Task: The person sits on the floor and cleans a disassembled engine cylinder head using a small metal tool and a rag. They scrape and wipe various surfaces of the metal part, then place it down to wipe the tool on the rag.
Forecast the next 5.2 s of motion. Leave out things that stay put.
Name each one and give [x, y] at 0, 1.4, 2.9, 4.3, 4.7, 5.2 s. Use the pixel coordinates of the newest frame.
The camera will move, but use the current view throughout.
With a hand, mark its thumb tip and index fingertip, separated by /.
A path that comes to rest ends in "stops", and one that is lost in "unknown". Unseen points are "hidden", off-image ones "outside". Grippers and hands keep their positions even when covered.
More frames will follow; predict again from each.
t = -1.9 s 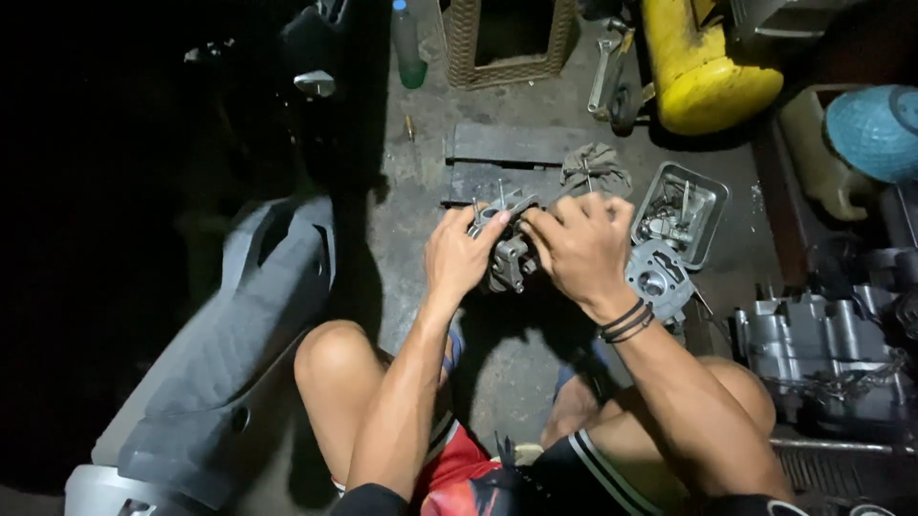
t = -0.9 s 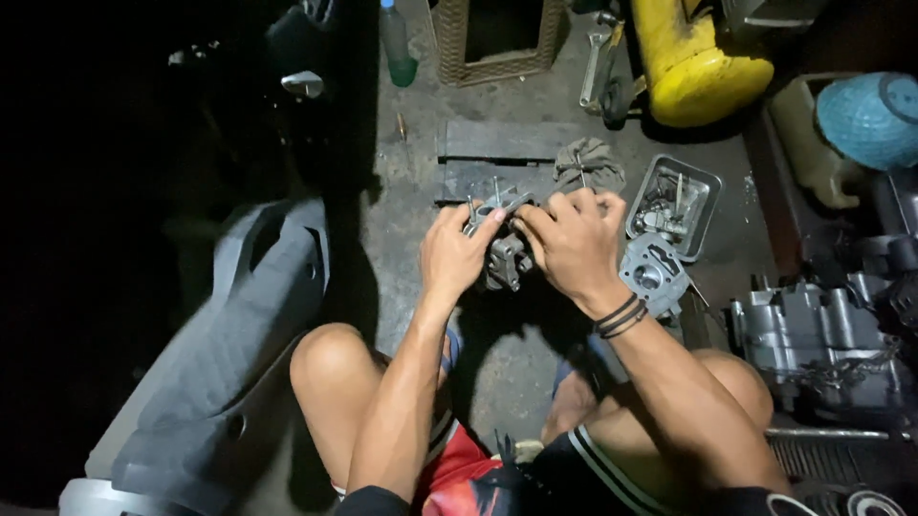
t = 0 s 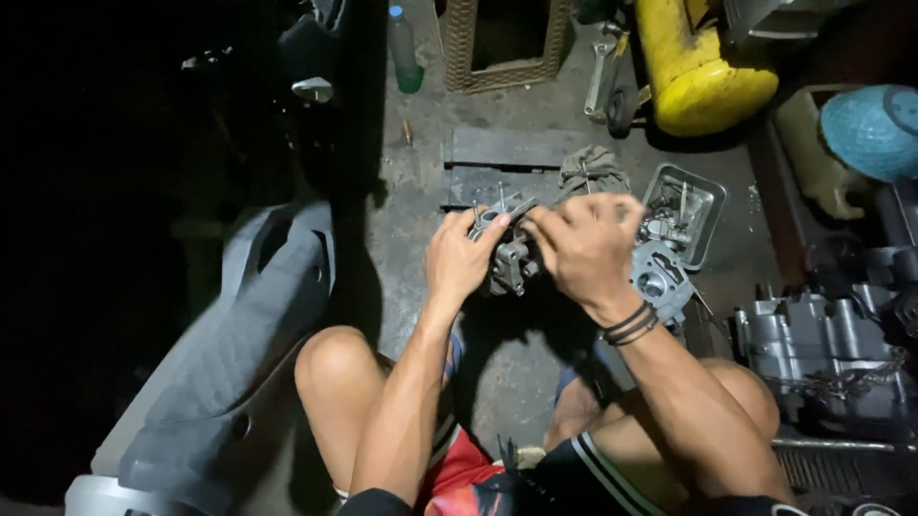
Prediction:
small metal scraping tool: hidden hidden [530, 234] [537, 217] [538, 198] [525, 220]
right hand: [531, 218]/[534, 217] [573, 202]/[577, 200] [532, 242]/[531, 224] [532, 226]/[529, 222] [527, 216]/[541, 221] [523, 228]/[545, 224]

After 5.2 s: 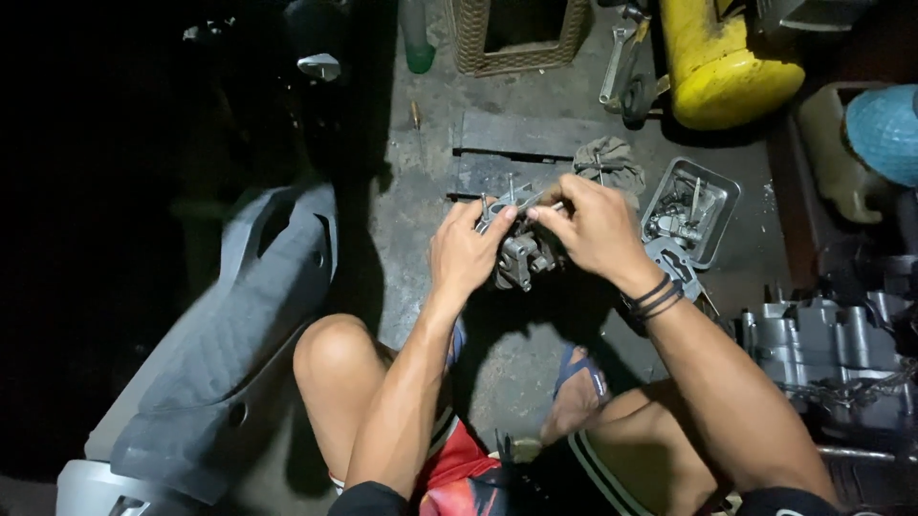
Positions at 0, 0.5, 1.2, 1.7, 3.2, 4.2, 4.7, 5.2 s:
right hand: [534, 217]/[557, 214] [547, 217]/[557, 211] [551, 234]/[547, 222] [556, 232]/[557, 224] [547, 236]/[559, 222] [542, 231]/[548, 222] [544, 239]/[551, 226] [547, 222]/[550, 224]

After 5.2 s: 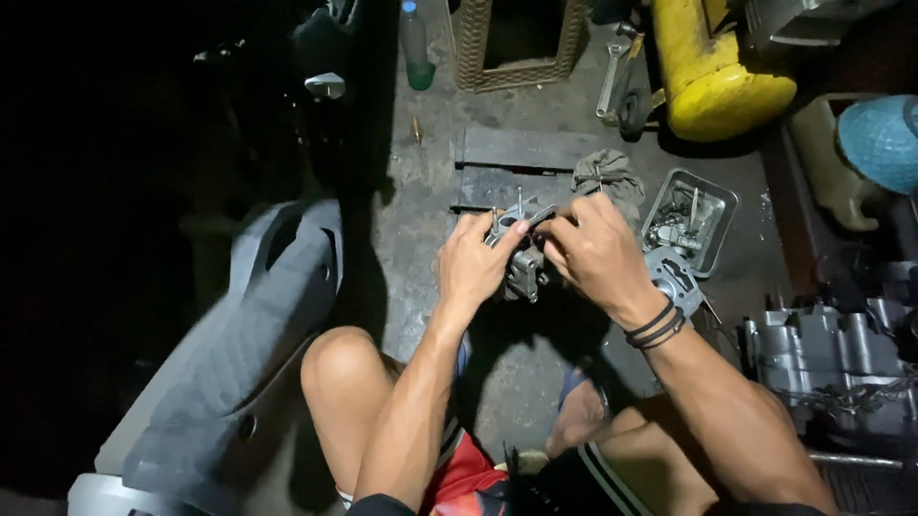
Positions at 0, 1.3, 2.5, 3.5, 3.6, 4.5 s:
right hand: [549, 232]/[552, 233] [546, 247]/[548, 238] [543, 253]/[548, 241] [550, 245]/[548, 240] stops

